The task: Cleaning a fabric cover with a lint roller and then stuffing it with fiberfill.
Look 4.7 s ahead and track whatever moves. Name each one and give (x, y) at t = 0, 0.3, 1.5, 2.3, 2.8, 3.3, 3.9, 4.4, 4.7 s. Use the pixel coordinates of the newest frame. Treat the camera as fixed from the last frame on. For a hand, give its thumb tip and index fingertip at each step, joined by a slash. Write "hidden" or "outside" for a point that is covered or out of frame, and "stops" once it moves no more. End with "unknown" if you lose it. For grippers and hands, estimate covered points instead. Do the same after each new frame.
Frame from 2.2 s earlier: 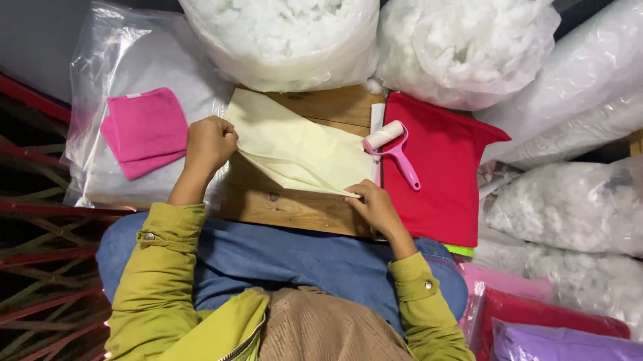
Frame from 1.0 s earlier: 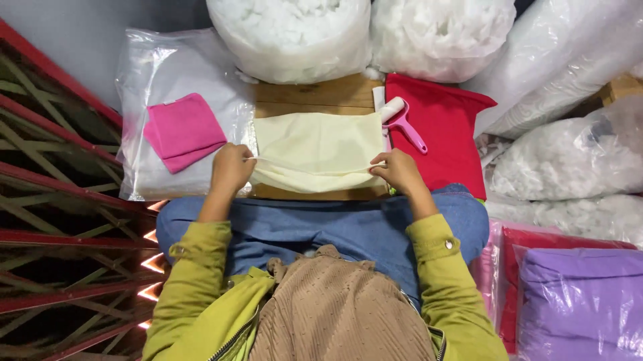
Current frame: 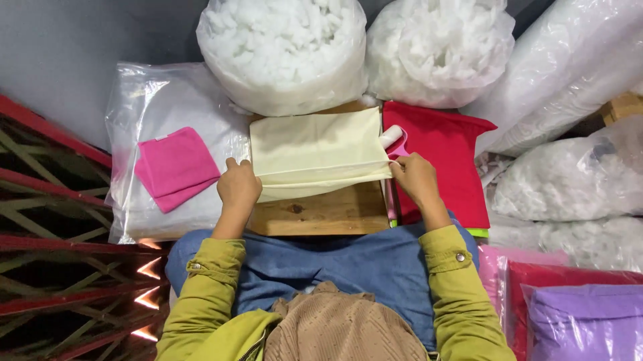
cream fabric cover: (320, 152) (318, 137) (327, 145) (317, 134) (321, 140) (316, 138) (318, 102) (324, 136) (318, 140)
left hand: (252, 177)/(244, 171) (274, 152)/(274, 157) (266, 147)/(262, 142) (262, 140)/(266, 139) (246, 131)/(247, 129) (252, 144)/(241, 123) (236, 113)/(236, 112) (271, 147)/(274, 147) (235, 135)/(245, 132)
right hand: (393, 167)/(395, 170) (386, 147)/(389, 147) (404, 132)/(389, 128) (385, 136)/(384, 135) (399, 128)/(393, 127) (384, 139)/(382, 132) (397, 115)/(394, 115) (377, 145)/(383, 136) (393, 138)/(394, 131)

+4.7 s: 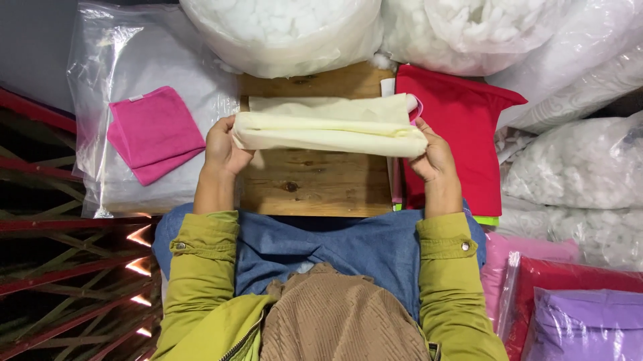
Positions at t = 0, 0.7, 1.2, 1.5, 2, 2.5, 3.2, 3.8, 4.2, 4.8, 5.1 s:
cream fabric cover: (330, 126) (315, 131) (328, 139) (325, 113) (328, 140) (336, 131) (325, 131) (337, 116) (345, 109) (333, 99) (329, 109)
left hand: (234, 116)/(245, 112) (241, 144)/(235, 117) (258, 120)/(254, 115) (225, 103)/(208, 87) (239, 106)/(253, 113) (240, 113)/(246, 89) (250, 126)/(244, 113) (262, 111)/(253, 109) (250, 92)/(248, 97) (247, 106)/(243, 84) (272, 123)/(263, 105)
right hand: (415, 128)/(417, 120) (386, 145)/(388, 133) (401, 143)/(410, 114) (431, 113)/(441, 100) (418, 120)/(407, 109) (458, 120)/(429, 107) (395, 136)/(402, 124) (438, 97)/(415, 95) (444, 100)/(429, 96) (420, 122)/(422, 114) (398, 124)/(396, 117)

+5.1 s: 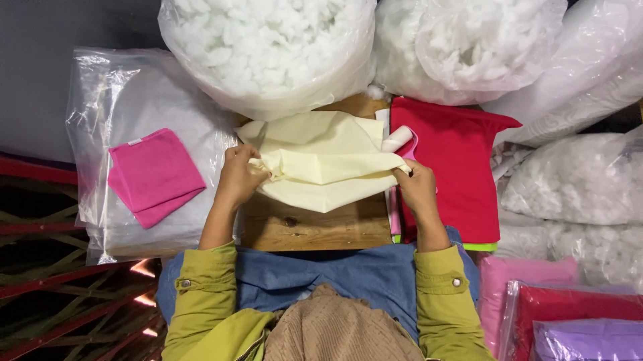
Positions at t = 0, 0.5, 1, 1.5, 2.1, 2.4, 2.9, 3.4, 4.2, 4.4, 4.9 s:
cream fabric cover: (323, 160) (324, 156) (319, 157) (311, 158) (324, 163) (321, 162) (319, 169) (311, 171) (326, 164) (326, 170) (323, 159)
left hand: (267, 177)/(258, 159) (255, 156)/(257, 150) (225, 145)/(226, 145) (240, 170)/(223, 132) (256, 163)/(240, 149) (236, 154)/(235, 154) (248, 160)/(254, 156) (212, 147)/(234, 140) (251, 151)/(256, 152) (242, 153)/(252, 147) (259, 176)/(245, 137)
right hand: (393, 172)/(391, 165) (395, 163)/(394, 160) (413, 151)/(400, 149) (396, 163)/(400, 162) (407, 152)/(406, 149) (393, 170)/(403, 164) (386, 173)/(390, 164) (423, 148)/(388, 149) (402, 159)/(396, 148) (398, 158)/(391, 151) (408, 164)/(423, 142)

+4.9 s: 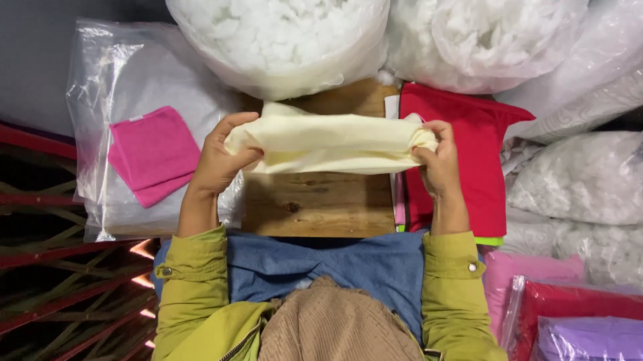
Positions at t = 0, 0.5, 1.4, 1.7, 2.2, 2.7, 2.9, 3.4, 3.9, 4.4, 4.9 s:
cream fabric cover: (330, 140) (320, 138) (337, 143) (341, 153) (324, 146) (331, 131) (329, 168) (334, 152) (330, 135) (321, 155) (324, 141)
left hand: (265, 156)/(252, 116) (240, 134)/(237, 146) (274, 169)/(282, 136) (249, 157)/(250, 123) (255, 159)/(261, 150) (263, 148)/(265, 140) (260, 178)/(264, 176) (259, 168)/(262, 141) (268, 150)/(276, 154) (259, 169)/(265, 140) (261, 158)/(264, 135)
right hand: (414, 148)/(430, 126) (395, 153)/(397, 136) (405, 141)/(403, 133) (440, 127)/(429, 126) (388, 154)/(388, 146) (398, 161)/(396, 152) (393, 170)/(395, 168) (407, 142)/(403, 135) (401, 156)/(393, 146) (379, 175)/(375, 148) (390, 162)/(392, 129)

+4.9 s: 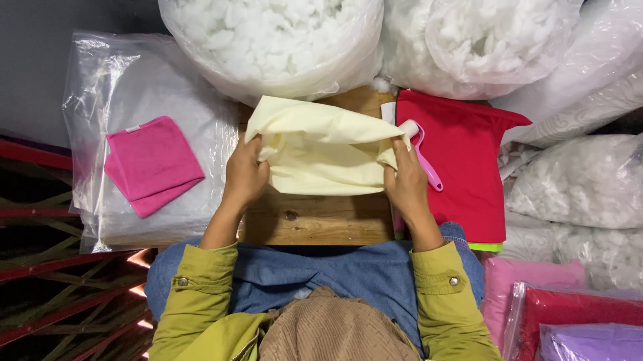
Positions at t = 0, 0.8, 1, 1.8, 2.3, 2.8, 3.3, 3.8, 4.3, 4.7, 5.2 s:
cream fabric cover: (323, 146) (320, 155) (321, 165) (335, 174) (332, 178) (321, 199) (322, 190) (324, 189) (320, 179) (323, 187) (328, 188)
left hand: (261, 163)/(263, 139) (244, 158)/(252, 150) (254, 176)/(258, 153) (237, 166)/(248, 145) (265, 188)/(277, 157) (291, 185)/(291, 188) (272, 199)/(283, 183) (293, 201)/(289, 192) (287, 195)/(286, 173) (303, 202)/(287, 193) (314, 198)/(304, 190)
right hand: (390, 167)/(392, 135) (398, 168)/(390, 155) (386, 189)/(380, 167) (435, 154)/(427, 146) (390, 191)/(393, 154) (358, 192)/(362, 175) (360, 208)/(348, 174) (361, 190)/(363, 170) (362, 193)/(356, 163) (362, 194)/(364, 187) (352, 196)/(349, 171)

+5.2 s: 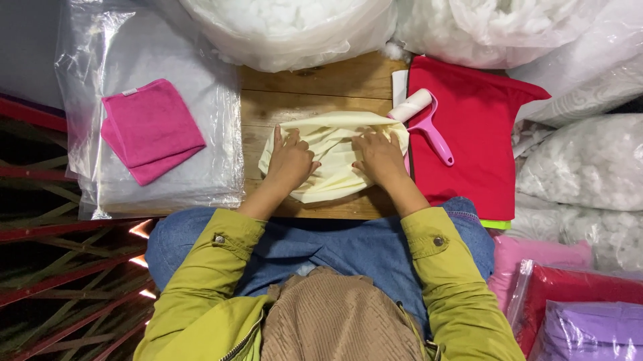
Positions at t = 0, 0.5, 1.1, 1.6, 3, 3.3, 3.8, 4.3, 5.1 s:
cream fabric cover: (332, 155) (328, 156) (330, 156) (327, 151) (327, 148) (327, 150) (325, 155) (332, 150) (329, 122)
left hand: (317, 165)/(307, 157) (306, 171)/(295, 141) (310, 168)/(295, 159) (301, 171)/(291, 133) (305, 164)/(291, 143) (310, 173)/(293, 139) (316, 169)/(305, 145) (319, 184)/(311, 145) (303, 25)/outside
right hand: (356, 165)/(354, 139) (353, 166)/(351, 141) (355, 171)/(351, 153) (360, 174)/(353, 134) (358, 166)/(361, 132) (354, 177)/(356, 136) (347, 179)/(346, 144) (356, 172)/(354, 136) (327, 45)/(322, 10)

